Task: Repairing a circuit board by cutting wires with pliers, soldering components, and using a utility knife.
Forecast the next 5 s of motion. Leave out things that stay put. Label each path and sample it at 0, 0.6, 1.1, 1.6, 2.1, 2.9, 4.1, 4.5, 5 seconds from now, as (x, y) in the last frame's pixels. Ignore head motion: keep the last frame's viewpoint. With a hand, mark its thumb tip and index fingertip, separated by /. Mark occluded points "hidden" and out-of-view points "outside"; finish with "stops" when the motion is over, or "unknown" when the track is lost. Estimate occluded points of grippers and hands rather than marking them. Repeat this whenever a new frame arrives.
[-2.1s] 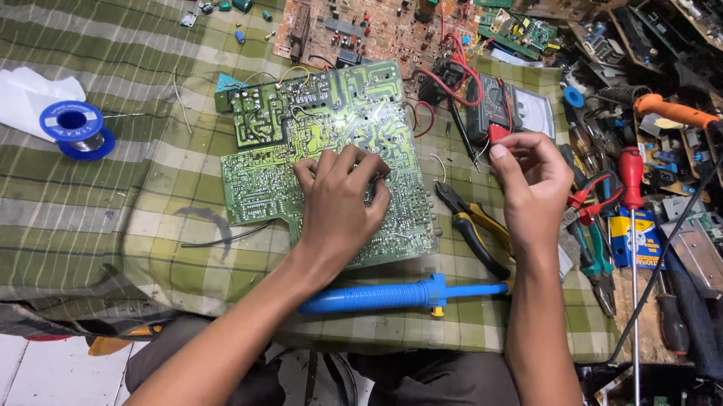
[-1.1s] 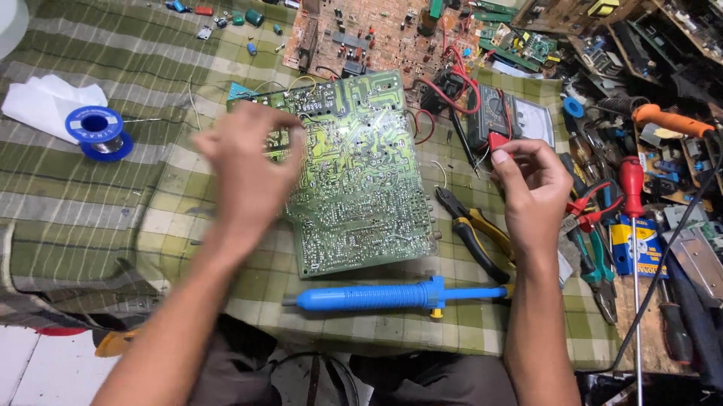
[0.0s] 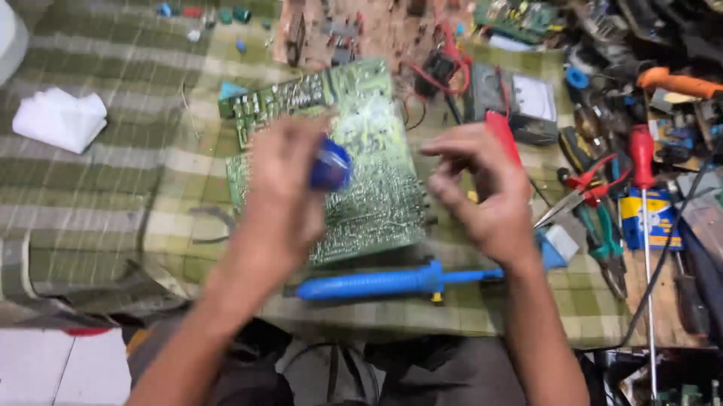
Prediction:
blue solder wire spool: (328, 166) (339, 187) (317, 163) (328, 167) (301, 144) (304, 143) (282, 153) (289, 159) (301, 156)
orange-handled soldering iron: (660, 79) (660, 79) (660, 79) (660, 79) (660, 79) (660, 79) (594, 242) (420, 228) (415, 223)
left hand: (304, 186)/(334, 114) (357, 208)/(356, 141) (333, 186)/(333, 128) (349, 197)/(342, 124) (323, 166)/(307, 103) (328, 165)/(311, 103) (304, 187)/(295, 114) (316, 190)/(299, 114) (328, 186)/(305, 112)
right hand: (432, 178)/(427, 151) (398, 182)/(395, 171) (447, 161)/(443, 145) (376, 192)/(382, 150) (358, 174)/(375, 153) (639, 105)/(633, 106) (597, 249)/(603, 251) (434, 250)/(441, 240) (427, 244)/(431, 237)

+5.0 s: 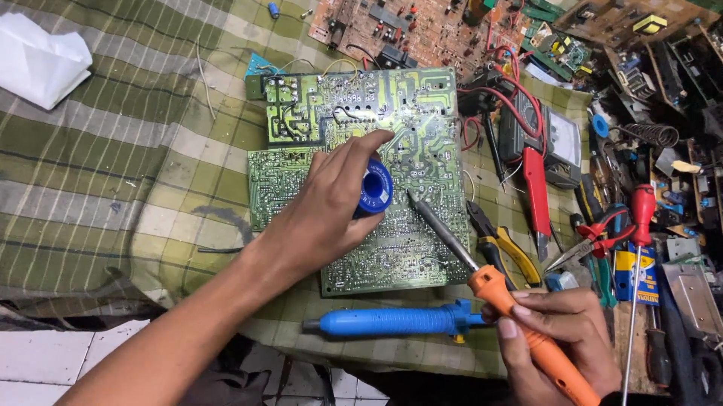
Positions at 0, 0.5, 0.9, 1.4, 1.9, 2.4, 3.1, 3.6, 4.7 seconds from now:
blue solder wire spool: (373, 187) (376, 191) (379, 194) (377, 191) (158, 91) (120, 119) stops
orange-handled soldering iron: (493, 288) (491, 286) (488, 288) (490, 286) (705, 346) outside outside outside outside
left hand: (386, 219)/(391, 138) (389, 221)/(396, 142) (390, 222)/(398, 143) (390, 222)/(396, 142) (191, 114)/(155, 48) (340, 192)/(339, 160) (435, 220)/(436, 222) (438, 229)/(431, 218) (427, 221)/(422, 201)
right hand: (508, 317)/(517, 312) (508, 318)/(518, 313) (501, 322)/(514, 318) (503, 323)/(516, 320) (701, 391)/(711, 365) outside outside outside outside

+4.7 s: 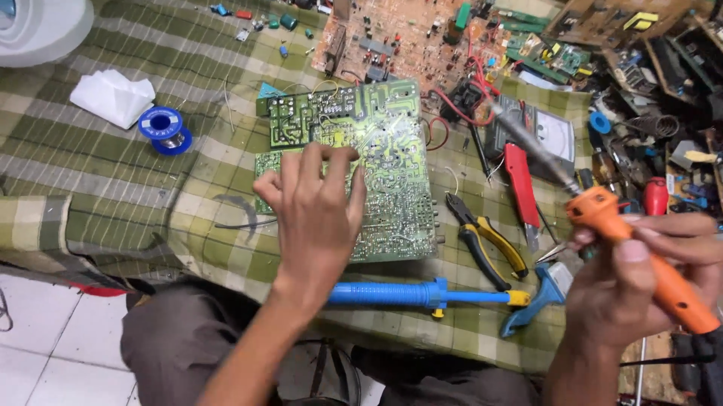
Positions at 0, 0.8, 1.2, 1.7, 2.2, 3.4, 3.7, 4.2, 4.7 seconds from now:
orange-handled soldering iron: (598, 212) (545, 196) (515, 193) (518, 196) (504, 192) (500, 190) stops
left hand: (363, 182)/(355, 164) (402, 245)/(383, 186) (405, 246)/(383, 185) (409, 239)/(379, 182) (407, 236)/(378, 181) (408, 234)/(380, 182) (404, 237)/(379, 184) stops
right hand: (628, 243)/(652, 248) (571, 218)/(592, 216) (539, 212)/(557, 216) (544, 217)/(565, 220) (528, 210)/(546, 213) (524, 208)/(540, 209) (525, 200)/(542, 202) stops

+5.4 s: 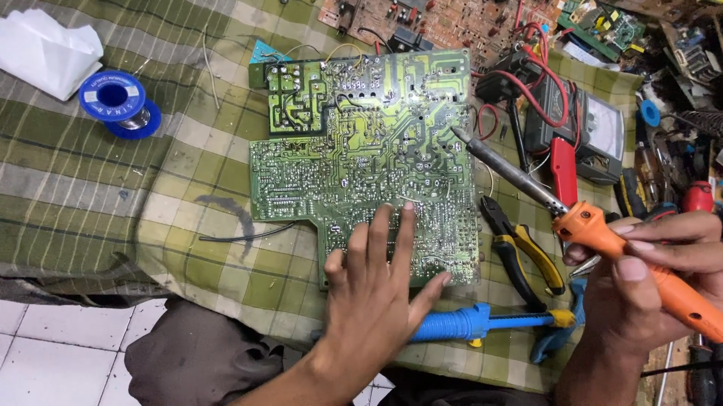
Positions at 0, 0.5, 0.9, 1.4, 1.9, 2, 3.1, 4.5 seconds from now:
orange-handled soldering iron: (585, 226) (586, 228) (591, 227) (588, 229) (593, 237) (593, 237) (605, 239) (550, 256)
left hand: (446, 280)/(408, 208) (444, 277)/(414, 204) (438, 268)/(398, 199) (422, 227)/(403, 197) (417, 205)/(403, 192) (417, 204)/(405, 192) (415, 213)/(412, 206) (428, 230)/(407, 199)
right hand: (627, 256)/(637, 257) (627, 260)/(642, 262) (634, 258)/(651, 261) (634, 259)/(648, 260) (641, 266)/(651, 267) (638, 262)/(649, 264) (653, 268)/(659, 269) (581, 269)/(594, 271)

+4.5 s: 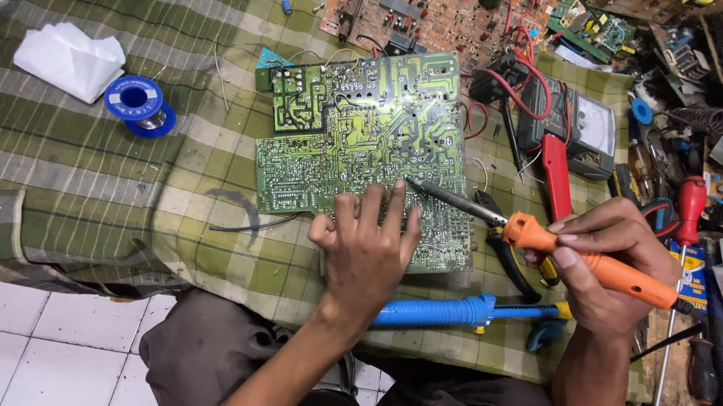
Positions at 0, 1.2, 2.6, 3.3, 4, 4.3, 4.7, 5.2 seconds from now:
orange-handled soldering iron: (531, 233) (530, 236) (528, 238) (527, 238) (531, 240) (562, 240) (580, 246) (644, 255)
left hand: (419, 214)/(399, 185) (415, 231)/(397, 180) (417, 227)/(397, 180) (417, 226)/(398, 180) (415, 225)/(397, 180) (415, 224)/(398, 180) (411, 221)/(398, 184) (382, 198)/(371, 184)
right hand: (559, 243)/(572, 245) (558, 247)/(568, 247) (554, 247)/(567, 248) (557, 249)/(567, 250) (563, 254)/(574, 252) (596, 258)/(611, 257) (623, 263)/(634, 266) (692, 291)/(699, 287)

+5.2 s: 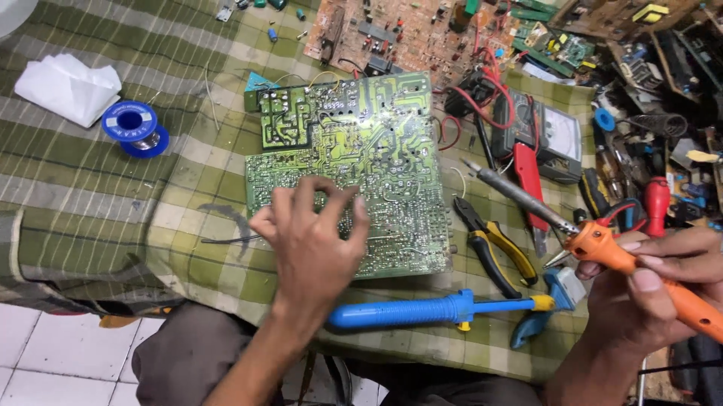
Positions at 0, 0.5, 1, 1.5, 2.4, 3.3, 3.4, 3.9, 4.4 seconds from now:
orange-handled soldering iron: (598, 245) outside outside (654, 132) (722, 123) (710, 138) stops
red utility knife: (530, 192) (530, 192) (530, 192) (530, 192) (530, 192) (530, 192) (530, 192) (529, 180) (655, 214)
left hand: (362, 203)/(353, 191) (307, 203)/(305, 185) (303, 207)/(295, 184) (311, 206)/(302, 176) (280, 216)/(260, 181) (323, 225)/(301, 180) (342, 224)/(318, 174) (304, 191)/(286, 150) (314, 211)/(282, 146)
right hand: (640, 274)/(647, 271) outside outside (637, 153)/(684, 150) outside (523, 228)/(528, 227) (500, 239)/(516, 240) (529, 204)/(554, 193) (560, 177)/(613, 170)

